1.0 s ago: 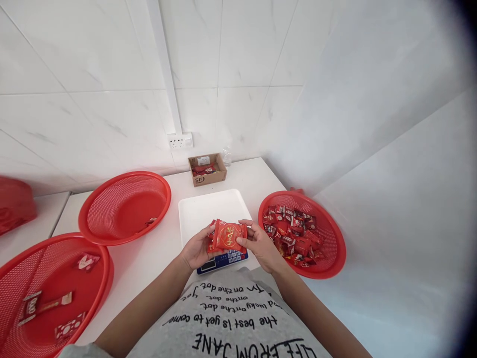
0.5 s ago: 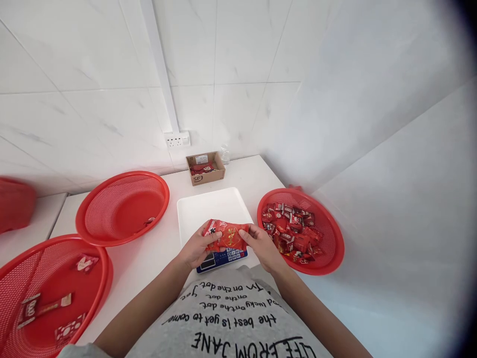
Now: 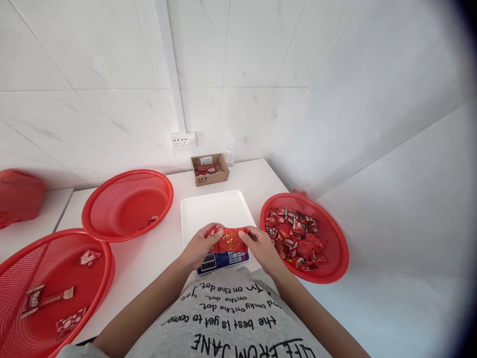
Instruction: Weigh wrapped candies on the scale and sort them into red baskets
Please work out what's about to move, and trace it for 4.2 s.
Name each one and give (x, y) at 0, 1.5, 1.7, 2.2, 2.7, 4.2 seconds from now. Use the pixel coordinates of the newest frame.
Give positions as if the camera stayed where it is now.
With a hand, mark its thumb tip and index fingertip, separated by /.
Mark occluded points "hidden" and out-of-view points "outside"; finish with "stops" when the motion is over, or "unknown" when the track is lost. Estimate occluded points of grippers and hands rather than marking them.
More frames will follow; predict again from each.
bunch of red snack packets: (227, 240) (226, 235) (229, 233) (230, 237) (229, 232) (247, 235)
left hand: (225, 230)/(226, 231) (215, 219)/(228, 231) (221, 223)/(224, 225) (224, 226)/(228, 228) (221, 222)/(226, 226) (253, 243)/(244, 231)
right hand: (239, 232)/(238, 238) (243, 239)/(233, 231) (248, 230)/(242, 220) (242, 228)/(239, 224) (234, 234)/(232, 232) (253, 227)/(244, 231)

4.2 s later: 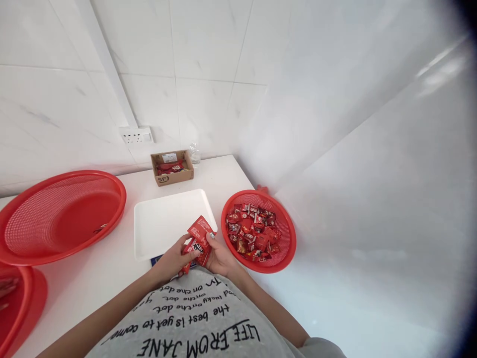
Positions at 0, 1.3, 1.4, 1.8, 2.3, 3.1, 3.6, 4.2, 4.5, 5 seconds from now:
bunch of red snack packets: (199, 240) (201, 237) (203, 235) stops
left hand: (202, 249)/(198, 236) (208, 242)/(208, 231) (205, 238)/(206, 227) (199, 228)/(197, 227) (198, 231)/(197, 234) (203, 237)/(204, 225) (204, 236)/(205, 230) (200, 234)/(199, 233) (198, 231)/(200, 240) (200, 233)/(199, 234)

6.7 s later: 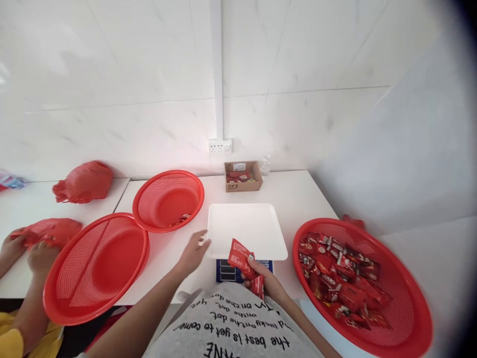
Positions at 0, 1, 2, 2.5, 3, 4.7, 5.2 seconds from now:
bunch of red snack packets: (244, 264) (225, 247) (219, 250) (146, 238) (183, 206) stops
red plastic basket: (168, 201) (168, 201) (168, 201) (168, 201) (168, 201) (166, 218) (151, 254)
red plastic basket: (98, 267) (98, 267) (98, 267) (98, 267) (98, 267) (98, 267) (133, 233)
left hand: (209, 239)/(208, 232) (212, 234)/(218, 236) (218, 233)/(230, 237) (131, 225)/(148, 223) (158, 239)/(141, 228) (141, 226)/(139, 211) unknown
right hand: (248, 256)/(245, 268) (236, 232)/(233, 238) (206, 257)/(206, 235) (247, 256)/(246, 242) (250, 256)/(249, 243) (264, 262)/(262, 251) (261, 263)/(259, 252)

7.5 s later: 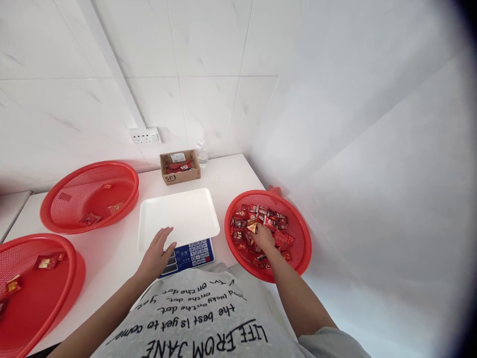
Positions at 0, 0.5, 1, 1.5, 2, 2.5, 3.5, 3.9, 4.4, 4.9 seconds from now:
gold and red wrapped candy: (252, 226) (275, 219) (247, 215) stops
dark red candy with white label: hidden hidden hidden hidden (242, 216) (194, 222) (178, 211) stops
red and grey wrapped candy: hidden hidden hidden hidden hidden hidden (193, 227) (186, 220) stops
small red wrapped candy: hidden hidden hidden hidden hidden hidden hidden (198, 235) (197, 239) (174, 226)
dark red candy with white label: hidden hidden hidden hidden (250, 230) (210, 236) (208, 242) (206, 246) (204, 252) (205, 251)
left hand: (173, 242)/(172, 229) (178, 229)/(178, 216) (175, 231)/(176, 219) (177, 235)/(179, 224) (188, 234)/(191, 228) (192, 221)/(195, 224) (188, 226)/(192, 226) (195, 231)/(199, 232) (197, 237)/(196, 239) (170, 225)/(168, 229)
right hand: (249, 232)/(253, 227) (267, 219)/(281, 212) (240, 227)/(237, 218) (240, 233)/(237, 221) (252, 223)/(253, 215) (219, 217)/(206, 219) (205, 231)/(202, 223) (202, 238)/(201, 222) (197, 248)/(193, 229) (198, 245)/(198, 231)

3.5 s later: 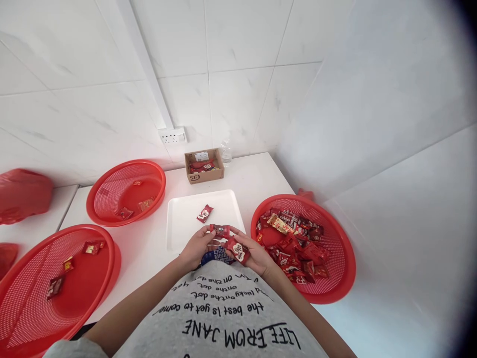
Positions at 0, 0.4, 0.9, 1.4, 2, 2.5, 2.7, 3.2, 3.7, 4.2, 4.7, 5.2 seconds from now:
red and grey wrapped candy: (221, 231) (213, 222) stops
small red wrapped candy: hidden (228, 241) (226, 245) (201, 227) (190, 225) stops
dark red candy with white label: (238, 250) (236, 254) (233, 259) (234, 258) (227, 254) (212, 239) (213, 242) (214, 244) (213, 245) (210, 246) (212, 247) (222, 250)
red patterned candy packets: hidden hidden hidden hidden hidden hidden hidden hidden hidden hidden (276, 226) (255, 227)
left hand: (217, 230)/(220, 229) (225, 237)/(227, 237) (226, 243)/(225, 244) (197, 227)/(196, 230) (229, 248)/(229, 255) (209, 231)/(209, 232) (209, 234)/(209, 234) (212, 235)/(212, 235) (210, 236)/(211, 236) (209, 237)/(209, 238) (211, 238)/(211, 238) (228, 237)/(226, 234)
right hand: (234, 237)/(230, 227) (233, 246)/(229, 226) (226, 255)/(221, 233) (228, 252)/(225, 235) (222, 256)/(222, 229) (281, 220)/(281, 211) (284, 223)/(286, 212) (276, 237)/(274, 235) (258, 230)/(264, 216) (270, 233)/(270, 218) (276, 232)/(275, 221) (255, 233)/(255, 222)

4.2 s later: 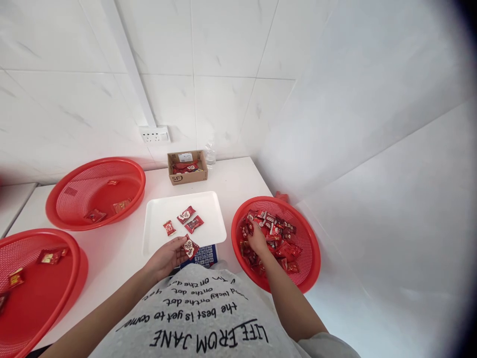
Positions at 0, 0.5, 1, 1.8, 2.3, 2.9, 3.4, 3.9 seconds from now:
dark red candy with white label: (190, 248) (192, 248) (201, 251) (195, 257) (196, 264) (190, 258) (193, 260) (194, 263)
red patterned candy packets: hidden (255, 226) (235, 227) (217, 240) (213, 229) (208, 239) (213, 240) (214, 239)
left hand: (189, 239)/(189, 239) (191, 239)/(191, 239) (208, 237)/(207, 235) (206, 233)/(211, 237) (213, 239)/(219, 239) (205, 230)/(207, 235) (207, 233)/(210, 237) (209, 238)/(211, 239)
right hand: (250, 233)/(250, 219) (255, 232)/(254, 221) (234, 233)/(235, 222) (217, 235)/(215, 233) (214, 239)/(212, 238) (217, 239)/(215, 247) stops

